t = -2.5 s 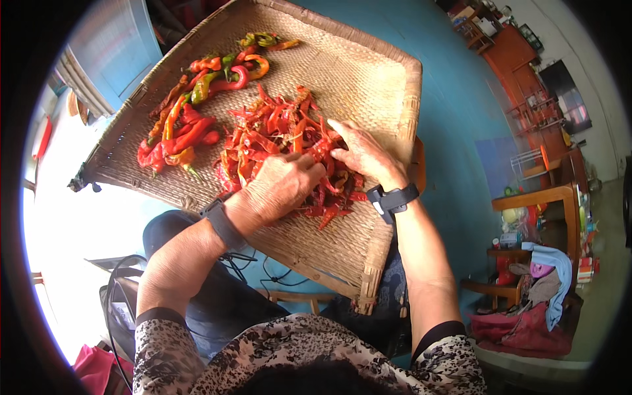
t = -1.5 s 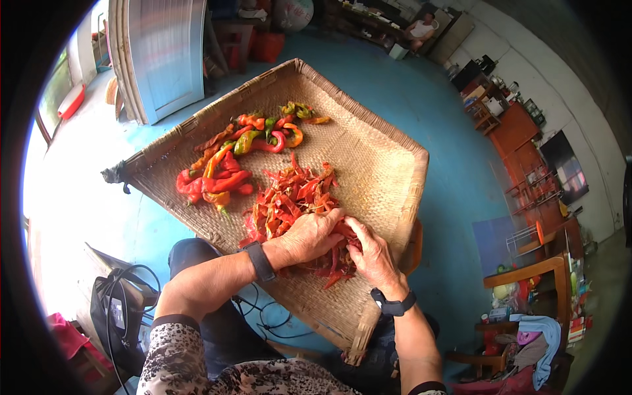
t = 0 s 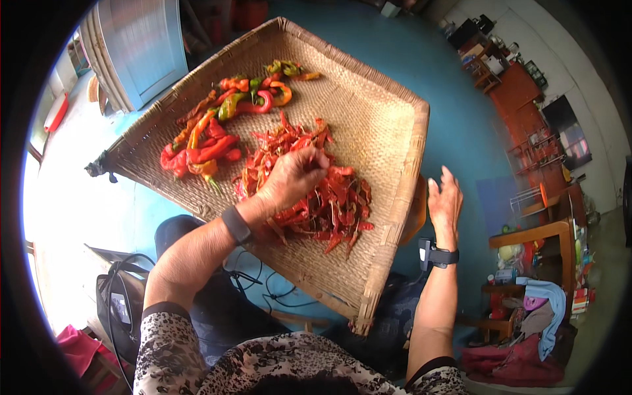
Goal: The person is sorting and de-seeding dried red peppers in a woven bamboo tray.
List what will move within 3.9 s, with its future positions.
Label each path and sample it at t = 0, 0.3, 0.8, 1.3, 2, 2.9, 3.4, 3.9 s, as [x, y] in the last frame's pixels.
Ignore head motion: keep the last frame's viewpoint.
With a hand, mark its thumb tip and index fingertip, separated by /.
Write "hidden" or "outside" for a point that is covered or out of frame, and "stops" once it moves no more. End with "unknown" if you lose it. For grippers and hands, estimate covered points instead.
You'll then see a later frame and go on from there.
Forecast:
small dried red pepper: hidden [341, 174] [427, 159] hidden hidden hidden hidden hidden
left hand: [323, 173]/[323, 168] [327, 177]/[329, 172] [324, 173]/[325, 169] [329, 179]/[331, 172] [321, 175]/[321, 167] [329, 177]/[331, 170] [326, 185]/[327, 173] [332, 252]/[348, 247]
right hand: [433, 180]/[445, 165] [344, 185]/[348, 160] [438, 157]/[435, 158] [356, 193]/[359, 179] [340, 203]/[338, 187] [370, 193]/[375, 176] [407, 169]/[408, 170] [391, 187]/[399, 176]

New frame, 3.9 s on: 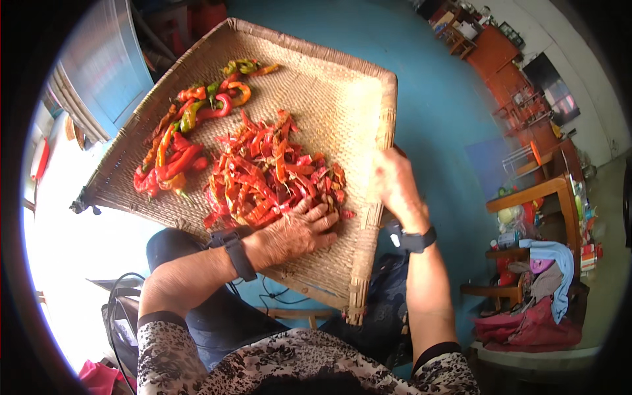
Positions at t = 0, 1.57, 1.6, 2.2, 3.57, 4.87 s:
dried red pepper with stem: [348, 213] [348, 213] [348, 213] [329, 182] [410, 170] hidden
left hand: [317, 242]/[334, 235] [294, 188]/[299, 182] [294, 189]/[299, 182] [307, 194]/[312, 163] [296, 177]/[299, 168] [289, 180]/[291, 173]
right hand: [370, 165]/[378, 153] [347, 191]/[345, 170] [334, 203]/[334, 178] [334, 184]/[331, 176] [415, 150]/[417, 146] [348, 185]/[345, 170]

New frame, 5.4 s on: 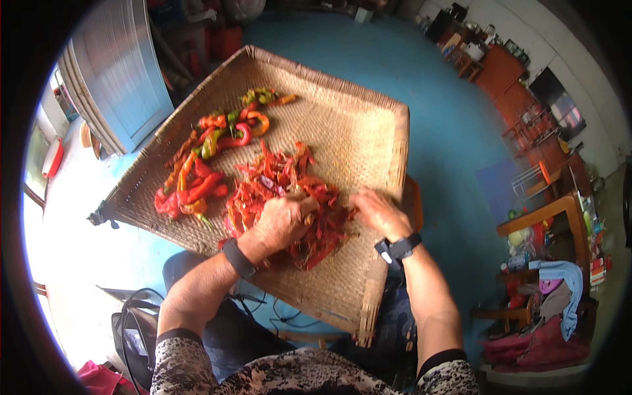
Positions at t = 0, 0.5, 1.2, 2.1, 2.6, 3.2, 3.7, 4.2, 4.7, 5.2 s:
dark red dried pepper piece: [354, 210] [393, 179] hidden hidden hidden hidden hidden hidden hidden hidden
long orange-red dried pepper: hidden hidden hidden [403, 164] [417, 181] [424, 193] hidden hidden hidden hidden
slender dried red pepper: hidden hidden hidden [336, 201] [336, 201] [336, 201] [336, 201] [333, 201] [334, 203] [407, 169]
left hand: [309, 219]/[313, 208] [305, 221]/[313, 207] [298, 212]/[306, 204] [305, 220]/[308, 213] stops
right hand: [361, 213]/[353, 202] [397, 184]/[400, 182] [343, 204]/[336, 179] [390, 190]/[390, 188] [422, 199]/[421, 185] [419, 197]/[422, 182] [414, 199]/[415, 187] [352, 198]/[350, 194] [350, 203]/[349, 200] [417, 180]/[419, 178]

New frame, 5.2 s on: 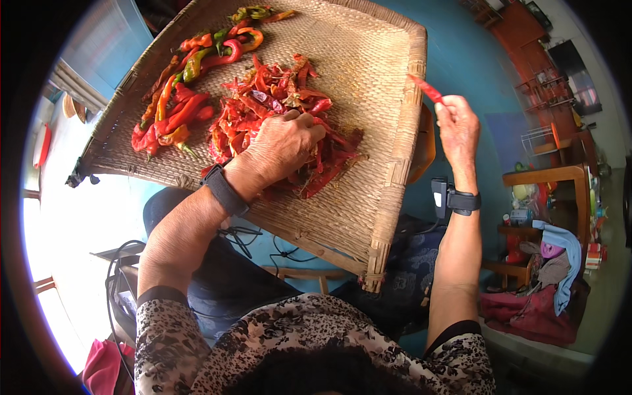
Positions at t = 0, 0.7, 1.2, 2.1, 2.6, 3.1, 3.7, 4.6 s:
thin brownish dried pepper: hidden hidden hidden [350, 176] [437, 105] hidden hidden hidden
pointed flat dried red pepper: [322, 180] [322, 180] [322, 180] [322, 180] [322, 180] [322, 180] [322, 180] [418, 103]
left hand: [307, 141]/[311, 138] [308, 146]/[311, 141] [311, 146]/[321, 134] [314, 155]/[318, 146] [310, 146]/[321, 130] [309, 143]/[310, 136] [305, 151]/[306, 145] [311, 155]/[309, 151]
right hand: [436, 105]/[438, 104] [363, 140]/[351, 129] [383, 145]/[377, 142] [364, 158]/[364, 158] [442, 114]/[447, 117] [348, 138]/[345, 131] [366, 149]/[369, 147] [412, 105]/[414, 114]

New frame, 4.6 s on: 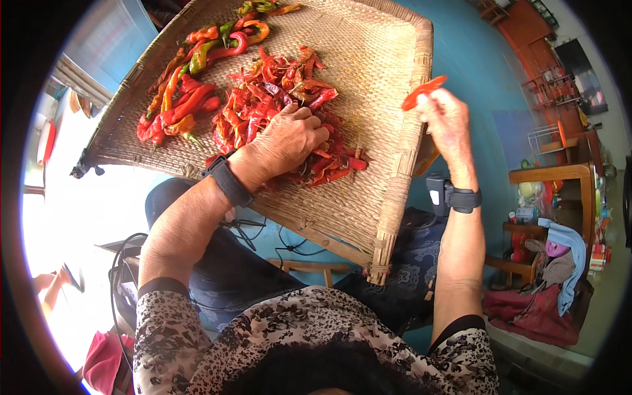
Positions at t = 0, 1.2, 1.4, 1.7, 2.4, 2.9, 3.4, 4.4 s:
small curved dried red pepper: hidden [357, 131] [422, 99] hidden hidden hidden hidden hidden
stubby dried red pepper: [357, 164] [357, 164] [357, 164] [357, 164] [375, 138] hidden hidden hidden
left hand: [317, 145]/[314, 141] [311, 143]/[312, 140] [317, 143]/[315, 141] [319, 143]/[316, 142] [311, 142]/[311, 139] [316, 142]/[312, 140] [309, 145]/[307, 140] [323, 167]/[328, 146]
right hand: [418, 96]/[421, 106] [373, 127]/[372, 122] [427, 107]/[425, 102] [441, 110]/[449, 98] [376, 128]/[382, 129] [429, 103]/[434, 89] [365, 154]/[366, 153] [353, 134]/[337, 109]

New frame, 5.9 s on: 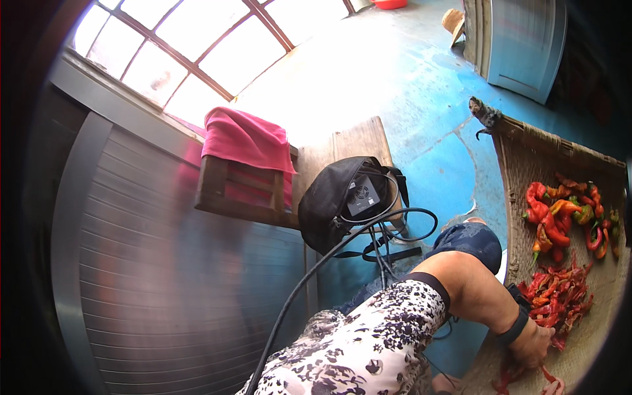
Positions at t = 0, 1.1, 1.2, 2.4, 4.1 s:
tapered dried red pepper: hidden [498, 380] [498, 380] [533, 391] hidden
thin orange dried pepper: hidden [501, 384] [501, 384] outside hidden
left hand: [509, 376]/[526, 362] [517, 343]/[519, 344] [517, 344]/[519, 345] [517, 346]/[519, 344] [500, 371]/[504, 369]

